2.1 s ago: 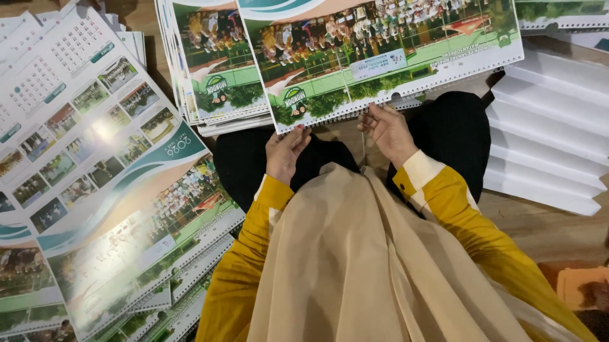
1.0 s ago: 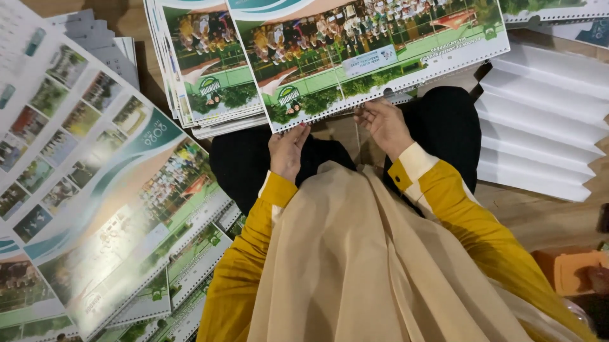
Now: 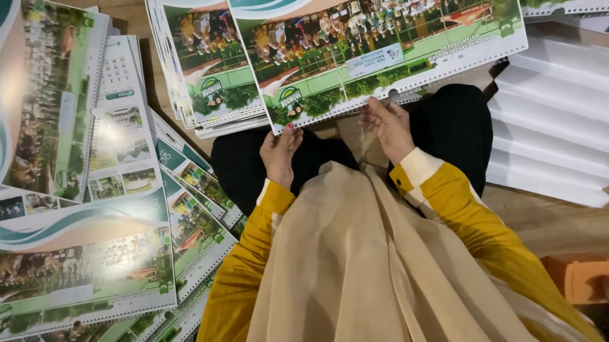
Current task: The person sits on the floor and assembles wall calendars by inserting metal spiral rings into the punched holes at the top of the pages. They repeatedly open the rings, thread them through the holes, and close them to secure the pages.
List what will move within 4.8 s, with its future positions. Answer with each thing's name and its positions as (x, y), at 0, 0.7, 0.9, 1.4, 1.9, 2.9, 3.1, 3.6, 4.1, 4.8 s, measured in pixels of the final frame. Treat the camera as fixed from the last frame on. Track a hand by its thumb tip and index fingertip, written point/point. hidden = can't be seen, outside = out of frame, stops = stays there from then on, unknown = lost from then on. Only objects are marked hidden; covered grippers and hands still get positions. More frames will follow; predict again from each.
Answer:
green and white 2026 wall calendar: (379, 46) (378, 47) (377, 46) (378, 48) outside stops
white metal spiral binding: (333, 117) (333, 117) (333, 116) (331, 120) (385, 133) outside outside (601, 219) (591, 210) outside
left hand: (290, 127)/(288, 127) (290, 122)/(290, 126) (294, 124)/(292, 125) (299, 134)/(295, 129) (342, 130)/(342, 123) (334, 130)/(334, 126) (334, 130)/(333, 126) (335, 130)/(332, 126) (334, 132)/(334, 127) (333, 135)/(331, 128)
right hand: (371, 98)/(375, 107) (371, 97)/(375, 108) (372, 97)/(377, 106) (370, 98)/(376, 106) (399, 110)/(396, 113) outside outside (530, 174)/(511, 191) (595, 228)/(588, 226) outside

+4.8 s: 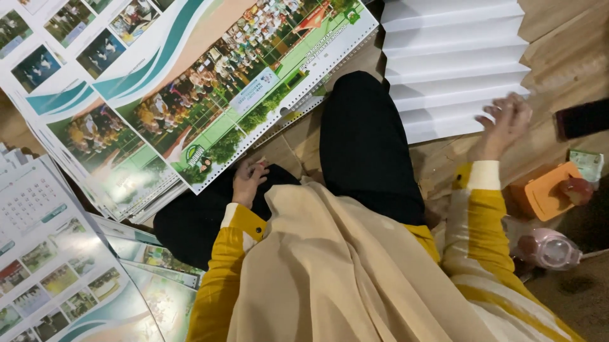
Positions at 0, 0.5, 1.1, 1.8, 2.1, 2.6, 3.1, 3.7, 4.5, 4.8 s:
green and white 2026 wall calendar: (209, 55) (209, 55) (209, 55) (209, 55) (191, 36) (181, 45) (177, 57) (179, 59) (184, 64) (189, 63)
left hand: (260, 165)/(258, 159) (258, 164)/(256, 157) (258, 167)/(255, 157) (260, 169)/(257, 161) (229, 169)/(228, 167) (183, 193)/(186, 184) (192, 194)/(196, 192) stops
right hand: (510, 104)/(511, 99) (451, 122)/(448, 113) (432, 142)/(437, 149) (438, 124)/(446, 122) (398, 117)/(401, 114) (319, 72)/(324, 78) (322, 61)/(323, 65) (324, 64)/(333, 65) (330, 55)/(338, 58) (332, 55)/(339, 59)

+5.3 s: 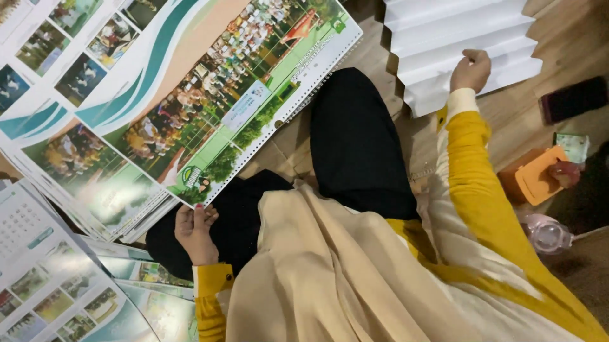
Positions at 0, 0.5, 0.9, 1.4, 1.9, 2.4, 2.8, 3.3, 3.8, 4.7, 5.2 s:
green and white 2026 wall calendar: (195, 62) (201, 57) (202, 111) (202, 111) (202, 111) (202, 111) (202, 111) (202, 111) (208, 127) (210, 124) (214, 121)
white metal spiral binding: hidden hidden (352, 90) (251, 177) (239, 186) (242, 205) (234, 204) (239, 190) (238, 179) stops
left hand: (198, 206)/(197, 207) (203, 205)/(203, 203) (246, 204)/(258, 190) (226, 201)/(230, 210) (219, 208)/(225, 213) (257, 201)/(248, 192) (241, 203)/(242, 199) (223, 203)/(230, 203) (216, 197)/(225, 201) (219, 193)/(229, 197) (219, 191)/(230, 194)
right hand: (469, 62)/(463, 51) (440, 55)/(434, 39) (373, 69)/(379, 56) (261, 166)/(257, 158) (250, 169)/(257, 174) (234, 211)/(238, 198) (247, 189)/(255, 198) (254, 174)/(254, 173) (255, 155)/(261, 159) (258, 150)/(265, 156) (258, 150)/(264, 155)

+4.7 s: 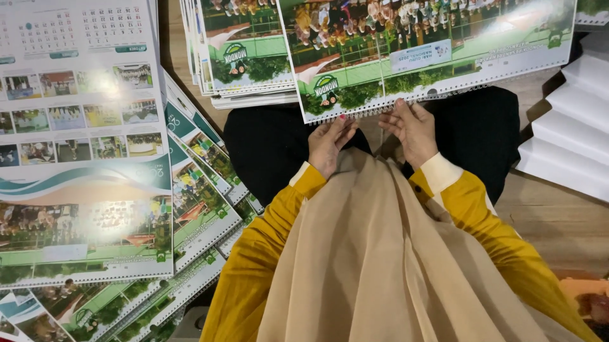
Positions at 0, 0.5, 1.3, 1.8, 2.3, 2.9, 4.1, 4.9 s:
green and white 2026 wall calendar: (421, 43) (424, 42) (422, 39) (424, 40) (426, 40) (427, 42) (428, 39) (390, 12)
white metal spiral binding: (366, 113) (365, 113) (366, 111) (366, 111) (366, 111) (365, 110) (372, 110) (301, 123)
left hand: (344, 113)/(343, 123) (343, 112)/(341, 121) (343, 110)/(339, 124) (336, 115)/(337, 124) (320, 118)/(317, 118) (314, 119)/(313, 115) (346, 112)/(338, 121) (314, 102)/(295, 116)
right hand: (401, 100)/(398, 109) (400, 100)/(398, 108) (398, 97)/(397, 107) (407, 95)/(408, 102) (413, 95)/(417, 102) (412, 95)/(420, 100) (427, 91)/(431, 97) (495, 100)/(501, 96)

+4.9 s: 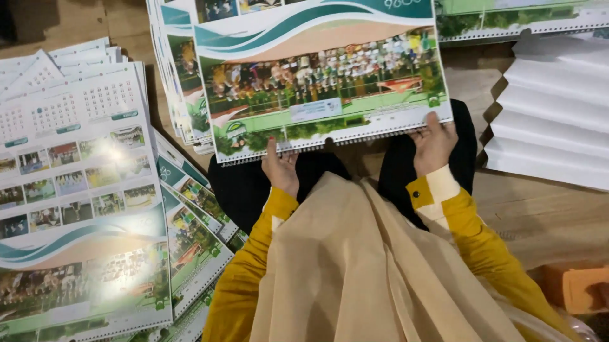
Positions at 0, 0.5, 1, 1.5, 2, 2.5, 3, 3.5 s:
green and white 2026 wall calendar: (319, 57) (235, 74) (90, 196) (59, 230) (79, 215) stops
white metal spiral binding: (271, 157) (140, 191) (107, 321) hidden hidden hidden hidden hidden
green and white 2026 wall calendar: (186, 66) (186, 66) (280, 54) (273, 54) (286, 41) (301, 20) (291, 18) (299, 29)
left hand: (278, 137)/(269, 152) (183, 176)/(162, 187) (95, 306)/(78, 327) (91, 274)/(70, 282) (342, 112)/(342, 77) (358, 96)/(361, 78) (225, 38)/(207, 27) (376, 99)/(376, 80)
right hand: (434, 111)/(439, 107) (364, 131)/(363, 119) (409, 89)/(407, 76) (411, 76)/(412, 75) (412, 74)/(419, 66) (414, 73)/(416, 67) (410, 77)/(404, 76) (410, 78)/(405, 75)

